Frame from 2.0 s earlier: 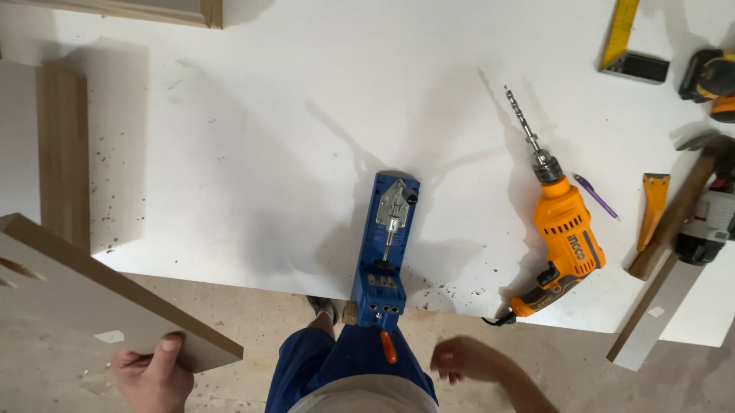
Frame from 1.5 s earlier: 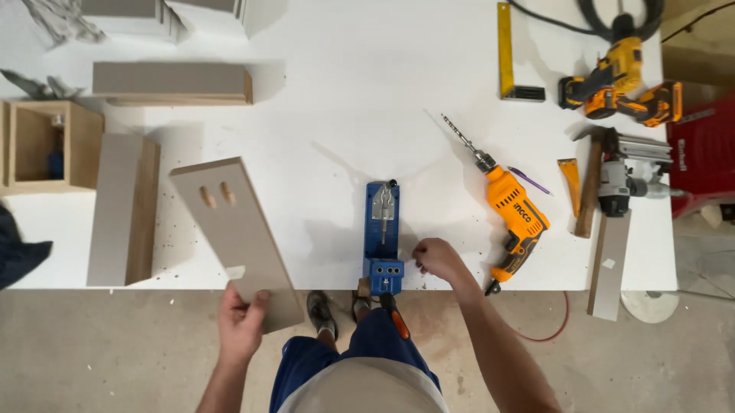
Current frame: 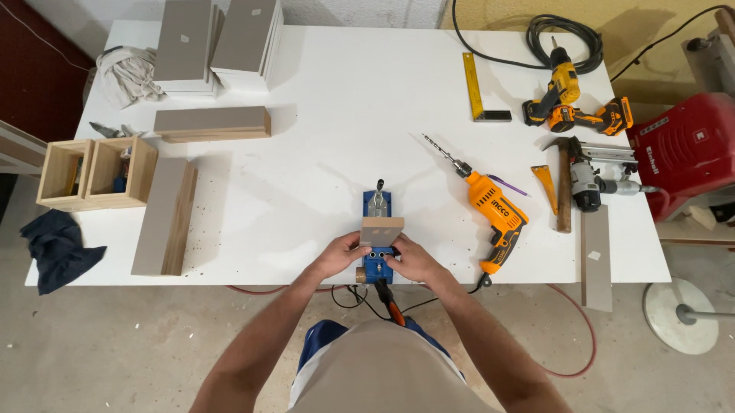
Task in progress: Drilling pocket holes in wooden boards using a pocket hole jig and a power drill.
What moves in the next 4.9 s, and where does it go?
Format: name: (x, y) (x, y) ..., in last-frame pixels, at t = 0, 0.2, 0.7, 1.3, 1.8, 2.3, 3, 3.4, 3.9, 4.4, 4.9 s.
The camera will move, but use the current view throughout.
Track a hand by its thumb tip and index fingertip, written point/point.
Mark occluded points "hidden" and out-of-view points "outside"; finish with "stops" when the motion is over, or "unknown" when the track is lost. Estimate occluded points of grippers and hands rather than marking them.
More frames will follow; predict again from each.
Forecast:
grey laminated board with pocket holes: (381, 232) (380, 232) (380, 233) (379, 232) (379, 232) (379, 233) (379, 235) (378, 237) (368, 234) stops
orange corded power drill: (495, 204) (495, 204) (495, 204) (495, 204) (495, 204) (495, 204) (495, 204) (495, 204) (497, 207) (494, 205) (511, 221)
jig's metal clamp lever with black handle: (380, 186) (380, 186) (380, 186) (380, 186) (380, 186) (380, 186) (378, 207) stops
left hand: (371, 249)/(374, 236) (373, 264)/(372, 237) (374, 266)/(374, 239) (375, 265)/(374, 239) (378, 267)/(373, 238) (378, 266)/(373, 242) (377, 267)/(372, 244) (380, 269)/(374, 245) stops
right hand: (380, 255)/(386, 240) (381, 255)/(387, 236) (380, 258)/(386, 237) (378, 257)/(385, 240) (377, 259)/(382, 239) (392, 234)/(391, 231) (363, 210)/(368, 215) (400, 212)/(411, 194) (507, 233)/(502, 241) (495, 223)/(483, 227) (511, 253)/(505, 250)

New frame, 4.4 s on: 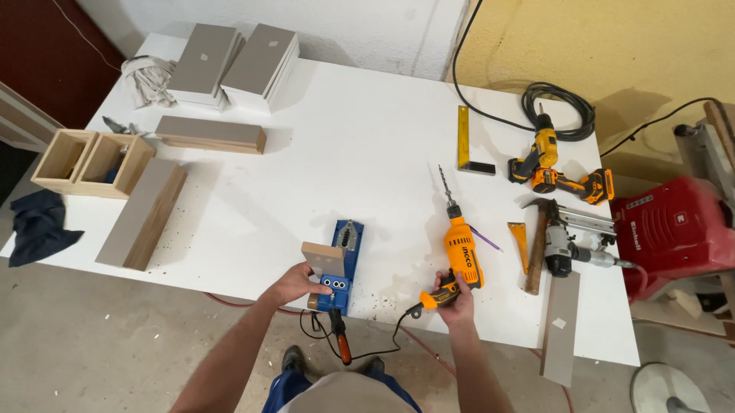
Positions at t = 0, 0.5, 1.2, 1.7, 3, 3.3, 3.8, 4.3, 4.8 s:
grey laminated board with pocket holes: (325, 259) (328, 260) (341, 266) (344, 267) (349, 267) (351, 269) (356, 279) (355, 280) (351, 270)
orange corded power drill: (462, 252) (472, 272) (411, 412) (335, 371) (311, 328) (322, 325) (335, 335) (335, 327) (328, 330)
left hand: (332, 298)/(333, 271) (332, 293)/(332, 274) (319, 318)/(327, 268) stops
right hand: (458, 271)/(447, 273) (466, 303)/(462, 299) outside outside (325, 382)/(348, 378) (337, 380)/(362, 371) (352, 400)/(370, 377) (353, 383)/(368, 368) (349, 395)/(361, 373)

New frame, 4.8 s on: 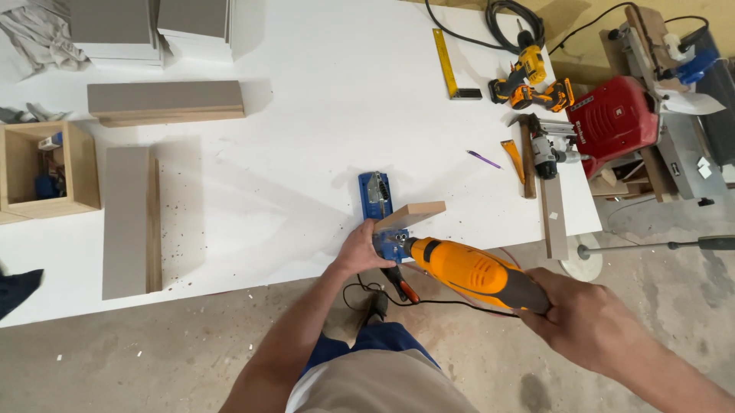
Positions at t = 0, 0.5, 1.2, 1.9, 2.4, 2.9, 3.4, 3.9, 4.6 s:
grey laminated board with pocket holes: (408, 216) (406, 214) (380, 216) (388, 216) (399, 212) (289, 237) (314, 379) outside outside
orange corded power drill: (471, 272) (605, 283) (473, 176) (468, 171) stops
jig's metal clamp lever with black handle: (382, 190) (382, 190) (382, 190) (382, 190) (374, 182) (381, 164) stops
left hand: (396, 267)/(379, 228) (399, 262)/(383, 221) (398, 261)/(358, 221) (385, 229)/(382, 213) (394, 226)/(392, 212) (304, 244)/(300, 241) (306, 379)/(316, 342) outside outside
right hand: (530, 314)/(524, 295) (631, 328)/(627, 327) (485, 195)/(474, 194) (474, 194)/(493, 189) (367, 181)/(380, 181) (386, 199)/(381, 197) (338, 400)/(291, 368) outside outside

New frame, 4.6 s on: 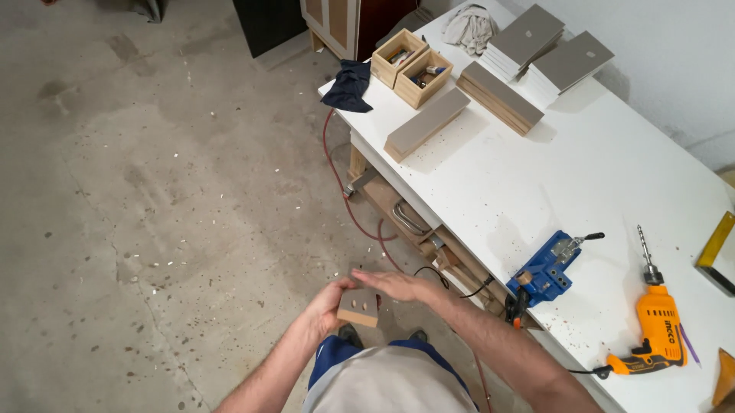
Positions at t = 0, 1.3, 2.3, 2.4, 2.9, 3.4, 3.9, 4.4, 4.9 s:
grey laminated board with pocket holes: (358, 306) (522, 154) (592, 113) stops
grey laminated board: (427, 119) (427, 119) (427, 119) (429, 119) (429, 116) (470, 190) (505, 240) (614, 292) (659, 294)
left hand: (356, 288)/(365, 288) (449, 178)/(447, 181) (421, 152)/(419, 151) (423, 140)/(419, 125) (422, 131)/(410, 106) (439, 181)/(460, 210) (472, 227)/(493, 268) (593, 335)/(578, 295) (596, 315)/(615, 290)
right hand: (359, 268)/(351, 273) (494, 181)/(523, 180) (572, 118)/(595, 137) (585, 128)/(590, 129) (469, 189)/(458, 204) (483, 187)/(478, 182) (529, 238)/(518, 236) (673, 324)/(654, 286) (722, 324)/(710, 297)

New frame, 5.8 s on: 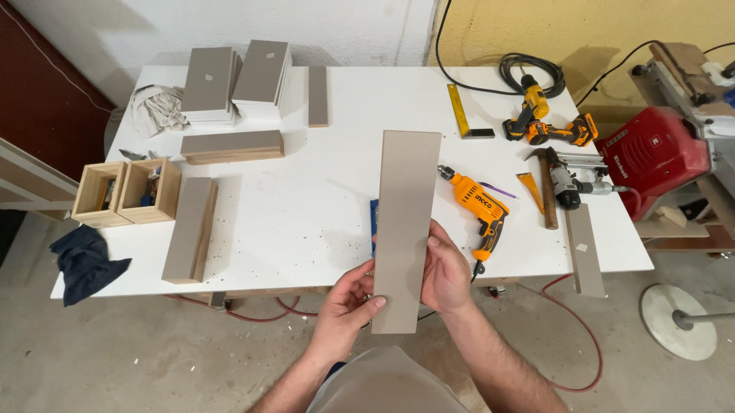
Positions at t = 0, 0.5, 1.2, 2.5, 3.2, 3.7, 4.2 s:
grey laminated board: (403, 232) (336, 256) (279, 248) (310, 232) (391, 247) (393, 235) (393, 232)
left hand: (381, 300)/(375, 263) (356, 268)/(344, 285) (300, 229)/(299, 226) (337, 219)/(340, 220) (374, 243)/(381, 237) (384, 260)/(384, 238) (388, 258)/(381, 240)
right hand: (429, 240)/(408, 221) (397, 240)/(397, 222) (429, 246)/(430, 256) (420, 235)/(427, 242) (404, 249)/(393, 231) (395, 254)/(399, 247) (392, 253)/(395, 243)

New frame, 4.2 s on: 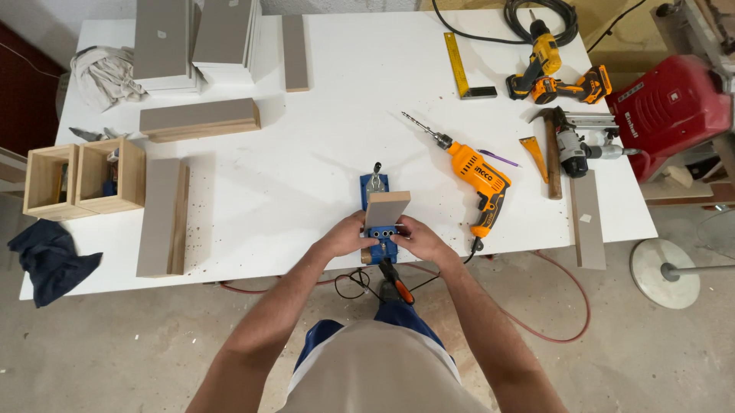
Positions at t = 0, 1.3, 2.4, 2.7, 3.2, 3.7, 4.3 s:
grey laminated board: (386, 210) (384, 213) (383, 220) (378, 224) (375, 228) (386, 216) (397, 211)
orange corded power drill: (478, 172) (478, 172) (478, 172) (478, 171) (480, 170) (541, 202) (491, 304)
jig's metal clamp lever with black handle: (377, 169) (377, 169) (373, 187) (378, 190) stops
left hand: (380, 241)/(372, 220) (382, 245)/(374, 219) (381, 245)/(377, 223) (381, 246)/(373, 224) (385, 246)/(377, 224) (386, 267)/(370, 220) (385, 266)/(375, 225)
right hand: (385, 234)/(388, 222) (388, 235)/(390, 226) (358, 194)/(355, 190) (485, 199)/(510, 205) (497, 183)/(477, 193) (553, 244)/(548, 244) (537, 371)/(562, 386)

